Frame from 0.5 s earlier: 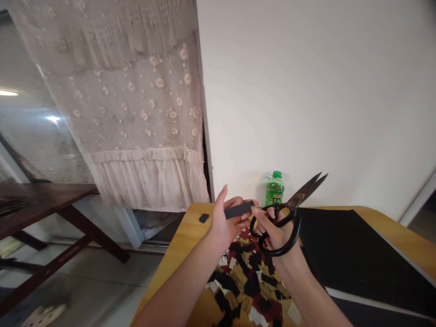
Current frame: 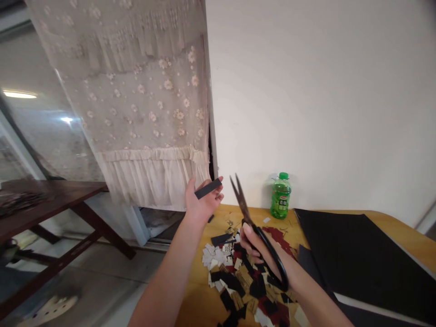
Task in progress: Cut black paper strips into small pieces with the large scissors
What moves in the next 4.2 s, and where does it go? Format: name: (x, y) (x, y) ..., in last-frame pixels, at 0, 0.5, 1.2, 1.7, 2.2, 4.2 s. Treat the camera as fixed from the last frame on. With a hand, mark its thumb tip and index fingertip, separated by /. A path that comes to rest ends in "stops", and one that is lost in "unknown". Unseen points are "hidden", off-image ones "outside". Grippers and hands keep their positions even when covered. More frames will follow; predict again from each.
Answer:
black paper strip: (208, 189) (213, 192) (224, 197) stops
left hand: (197, 175)/(205, 190) (203, 177)/(210, 192) (214, 179)/(225, 191) stops

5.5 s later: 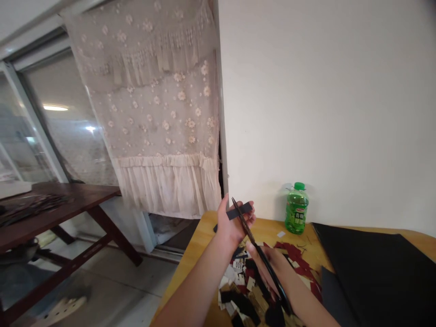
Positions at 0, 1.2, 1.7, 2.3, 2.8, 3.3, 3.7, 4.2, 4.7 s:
large black-handled scissors: (253, 242) (255, 238) (273, 230) (267, 231) (277, 226) (276, 225) (280, 222) stops
black paper strip: (239, 211) (243, 220) (250, 226) (253, 228) (261, 239) (262, 239) (262, 236) (264, 233) (265, 233)
left hand: (229, 195)/(239, 206) (232, 213)/(236, 215) (240, 218)/(245, 222) (242, 215)/(250, 223) (260, 213)/(268, 228) (256, 210)/(265, 222) (256, 208)/(269, 221) (258, 209)/(271, 220) (259, 208)/(271, 218)
right hand: (242, 245)/(258, 269) (244, 249)/(261, 268) (256, 236)/(261, 242) (259, 241)/(261, 240) (273, 239)/(277, 238) (272, 239)/(276, 238) (274, 236)/(277, 234) (275, 234)/(280, 235) (278, 234)/(283, 235)

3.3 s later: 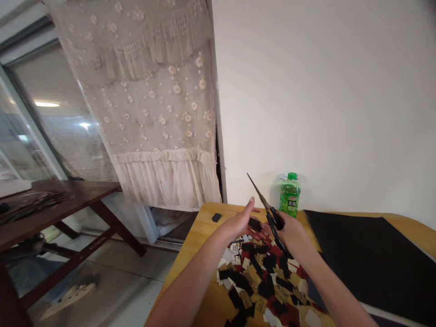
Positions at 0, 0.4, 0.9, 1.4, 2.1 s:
left hand: (250, 199)/(259, 209) (250, 196)/(261, 208) (252, 197)/(264, 207) (253, 196)/(264, 205) (255, 200)/(257, 199)

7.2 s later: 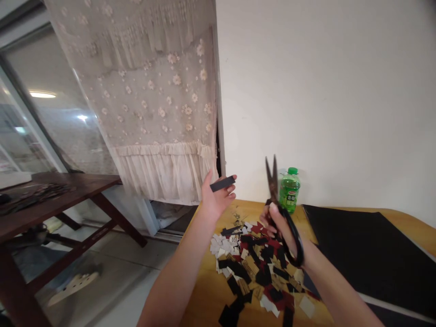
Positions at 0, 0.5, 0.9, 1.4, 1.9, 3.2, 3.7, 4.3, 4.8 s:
large black-handled scissors: (276, 203) (266, 209) (258, 214) (248, 219) stops
black paper strip: (222, 183) (218, 185) (235, 192) stops
left hand: (214, 170)/(223, 182) (212, 174)/(223, 177) (228, 176)/(237, 186) (226, 172)/(239, 184) (225, 173)/(241, 185) (227, 173)/(239, 185) stops

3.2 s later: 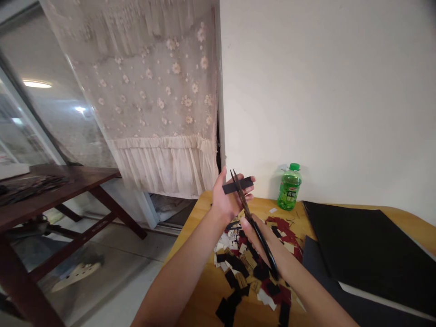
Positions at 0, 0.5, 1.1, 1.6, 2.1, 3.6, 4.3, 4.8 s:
large black-handled scissors: (248, 213) (248, 214) (248, 216) (248, 215) (249, 214) (250, 216) (249, 219) (258, 207)
black paper strip: (237, 185) (238, 185) (237, 185) (236, 185) (237, 186) (237, 188) (237, 193) (236, 197)
left hand: (227, 167)/(240, 180) (226, 168)/(240, 179) (225, 169)/(239, 179) (226, 168)/(238, 181) (228, 171)/(238, 182) (229, 177)/(245, 180) (230, 180)/(239, 185) (234, 186)/(236, 191)
right hand: (239, 222)/(243, 229) (237, 222)/(246, 233) (237, 221)/(247, 232) (236, 222)/(248, 234) (241, 220)/(249, 233) (242, 217)/(250, 236) (240, 221)/(251, 238) (246, 210)/(255, 227)

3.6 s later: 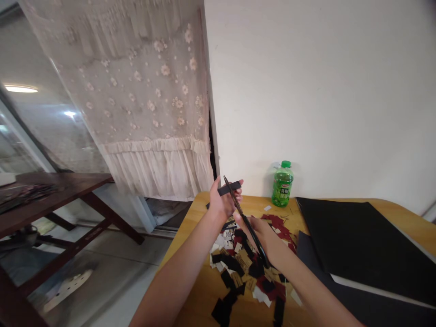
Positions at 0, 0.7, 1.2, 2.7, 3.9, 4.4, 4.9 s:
large black-handled scissors: (243, 216) (242, 219) (250, 207) (265, 197) (282, 191) (281, 192) (277, 195)
black paper strip: (229, 188) (230, 193) (230, 198) (249, 216) (219, 194) (210, 199) hidden
left hand: (221, 178)/(236, 180) (222, 181)/(231, 185) (227, 187)/(229, 192) (247, 188)/(252, 201) (220, 200)/(221, 190) (208, 201)/(211, 194) (207, 204)/(213, 195)
right hand: (234, 217)/(243, 235) (232, 221)/(244, 237) (238, 210)/(247, 226) (254, 210)/(264, 210) (264, 201)/(278, 204) (263, 201)/(279, 205) (261, 205)/(275, 209)

